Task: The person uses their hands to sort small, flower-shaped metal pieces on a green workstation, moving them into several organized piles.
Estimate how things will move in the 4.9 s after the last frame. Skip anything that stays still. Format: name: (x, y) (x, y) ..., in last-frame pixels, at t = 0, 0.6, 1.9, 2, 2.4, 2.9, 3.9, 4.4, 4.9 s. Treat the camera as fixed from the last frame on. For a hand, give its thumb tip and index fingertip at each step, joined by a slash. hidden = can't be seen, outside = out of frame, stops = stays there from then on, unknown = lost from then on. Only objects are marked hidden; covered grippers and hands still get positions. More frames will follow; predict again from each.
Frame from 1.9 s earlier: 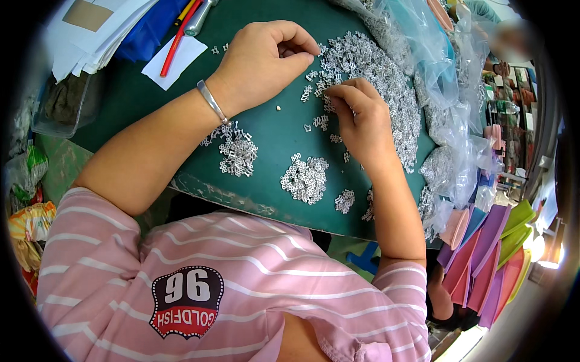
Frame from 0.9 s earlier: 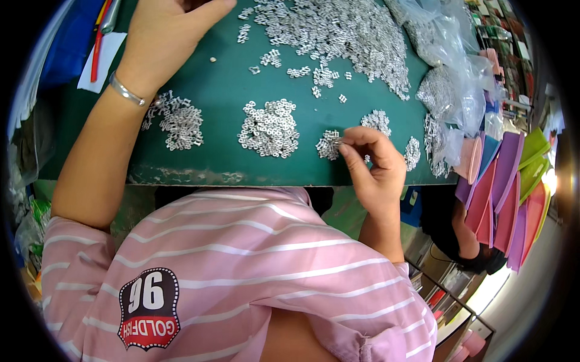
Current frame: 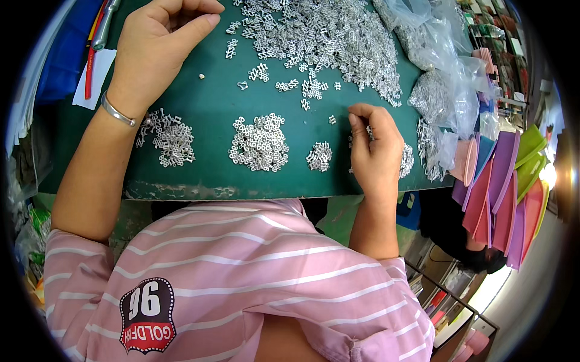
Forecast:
small silver metal piece: (332, 119) (324, 130) (335, 125) (337, 127) (328, 147) hidden hidden hidden hidden
right hand: (350, 119)/(353, 114) (328, 132)/(346, 113) (330, 129)/(350, 117) (331, 130)/(354, 119) (334, 148)/(339, 145) (334, 91)/(340, 85) (330, 116)/(326, 109) (309, 92)/(308, 79) (308, 92)/(305, 80)

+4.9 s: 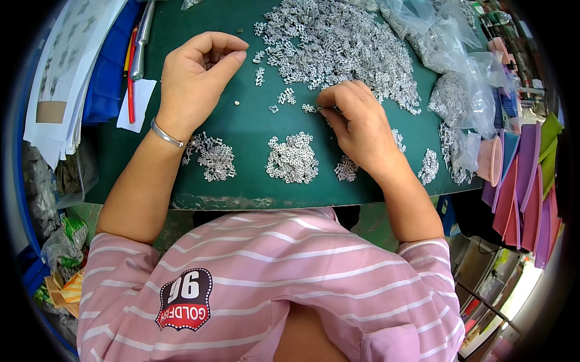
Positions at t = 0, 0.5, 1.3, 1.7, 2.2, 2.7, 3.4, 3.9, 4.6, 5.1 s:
small silver metal piece: hidden (328, 106) (348, 119) (419, 136) (435, 156) hidden hidden hidden hidden hidden
small silver metal piece: hidden hidden hidden hidden hidden hidden hidden hidden (350, 116) (396, 117)
left hand: (240, 55)/(242, 46) (249, 63)/(250, 55) (243, 63)/(246, 56) (231, 62)/(233, 53) (231, 62)/(233, 52) (240, 62)/(243, 53) (242, 61)/(246, 54) (243, 59)/(246, 53) (244, 60)/(247, 52) (240, 63)/(243, 54)
right hand: (330, 110)/(327, 99) (336, 109)/(337, 99) (351, 126)/(375, 105) (420, 142)/(423, 137) (440, 163)/(439, 157) (355, 107)/(354, 99) (358, 112)/(361, 104) (338, 136)/(336, 132) (355, 125)/(360, 119) (399, 118)/(407, 114)

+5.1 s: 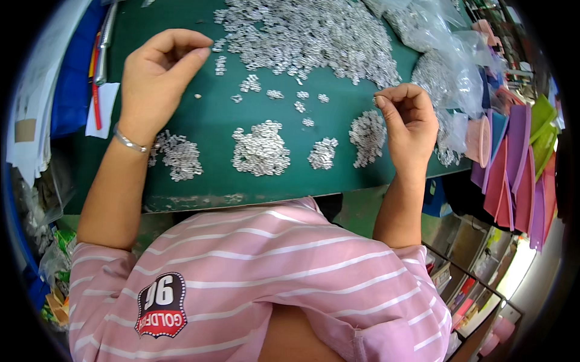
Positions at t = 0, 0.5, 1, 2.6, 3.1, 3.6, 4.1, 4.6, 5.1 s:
small silver metal piece: (375, 99) (374, 115) hidden hidden hidden hidden hidden hidden hidden
small silver metal piece: hidden hidden hidden hidden hidden hidden hidden (272, 96) (331, 96)
left hand: (201, 54)/(204, 44) (199, 54)/(202, 43) (200, 56)/(202, 47) (206, 54)/(209, 45) (208, 54)/(210, 46) (212, 57)/(215, 50) (213, 58)/(215, 51) (215, 56)/(216, 50) (210, 53)/(212, 47)
right hand: (378, 99)/(386, 94) (380, 119)/(383, 116) (338, 106)/(340, 102) (372, 118)/(373, 114) (307, 115)/(307, 110) (286, 96)/(285, 90) (289, 95)/(287, 89) (287, 92)/(283, 90) (334, 101)/(341, 93)

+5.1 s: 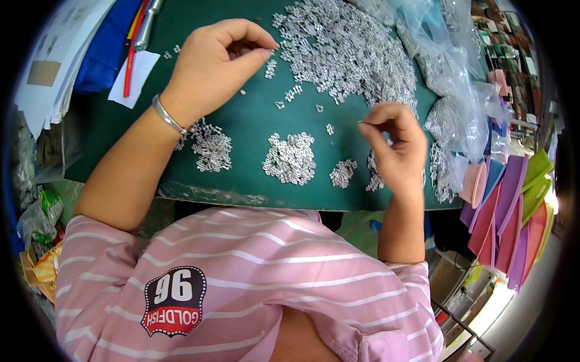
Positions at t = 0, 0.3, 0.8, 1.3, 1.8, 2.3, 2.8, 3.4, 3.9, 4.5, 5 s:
small silver metal piece: (362, 122) (395, 156) hidden hidden hidden hidden hidden hidden hidden hidden hidden
small silver metal piece: (330, 129) (330, 129) (330, 129) (397, 140) hidden hidden hidden hidden hidden hidden hidden
left hand: (264, 54)/(266, 48) (257, 51)/(262, 45) (256, 53)/(261, 45) (247, 50)/(253, 42) (256, 53)/(259, 46) (261, 56)/(266, 48) (260, 54)/(263, 45) (250, 51)/(254, 42) (265, 70)/(269, 63) (321, 108)/(326, 104) (228, 79)/(241, 70)
right hand: (362, 127)/(371, 122) (397, 161)/(405, 153) (357, 139)/(362, 134) (398, 144)/(404, 142) (401, 144)/(396, 132) (325, 105)/(319, 90) (364, 139)/(366, 130) (359, 134)/(361, 130) (361, 146)/(359, 139) (368, 108)/(367, 97) (350, 116)/(357, 96)

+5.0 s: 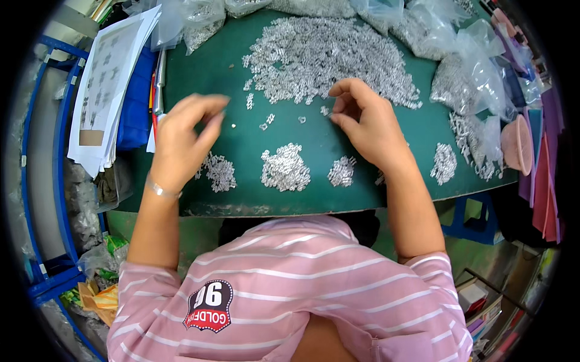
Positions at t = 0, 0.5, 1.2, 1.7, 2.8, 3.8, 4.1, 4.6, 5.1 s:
small silver metal piece: (331, 114) (390, 115) hidden hidden hidden hidden hidden hidden hidden
small silver metal piece: hidden hidden hidden hidden hidden hidden (283, 122) (292, 123) (308, 126)
left hand: (219, 118)/(223, 109) (201, 156)/(202, 150) (222, 102)/(223, 96) (222, 106)/(225, 99) (215, 109)/(215, 103) (222, 109)/(222, 105) stops
right hand: (339, 117)/(335, 95) (395, 122)/(405, 91) (395, 128)/(380, 110) (315, 121)/(305, 111) (456, 156)/(455, 147) (287, 117)/(275, 114) (297, 118)/(287, 111) (303, 126)/(289, 109) (328, 117)/(313, 114)

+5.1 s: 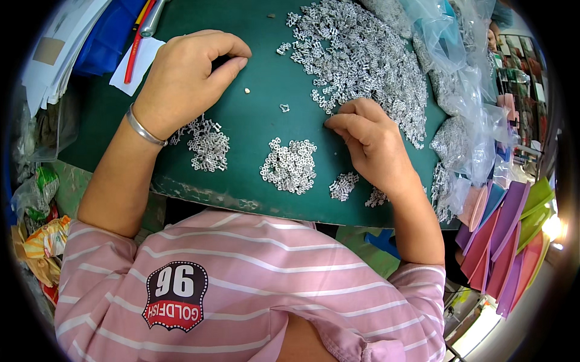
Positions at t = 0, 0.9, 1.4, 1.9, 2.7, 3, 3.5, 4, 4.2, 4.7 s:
small silver metal piece: (326, 125) (315, 116) (313, 124) (425, 198) hidden hidden hidden hidden hidden hidden
small silver metal piece: hidden hidden hidden hidden (333, 120) (333, 120) (332, 134) (306, 149) hidden hidden
small silver metal piece: hidden hidden hidden hidden hidden hidden hidden hidden (340, 126) (304, 143)
left hand: (235, 60)/(237, 54) (235, 61)/(238, 56) (235, 63)/(239, 56) (215, 54)/(219, 46) (233, 61)/(234, 55) (233, 60)/(235, 54) (233, 57)/(235, 52) (235, 60)/(236, 54) stops
right hand: (349, 124)/(339, 115) (329, 114)/(325, 107) (327, 127)/(331, 113) (427, 203)/(428, 196) (358, 131)/(352, 112) (346, 120)/(347, 109) (340, 131)/(345, 124) (320, 151)/(319, 145) (340, 112)/(340, 105) (323, 142)/(324, 135)

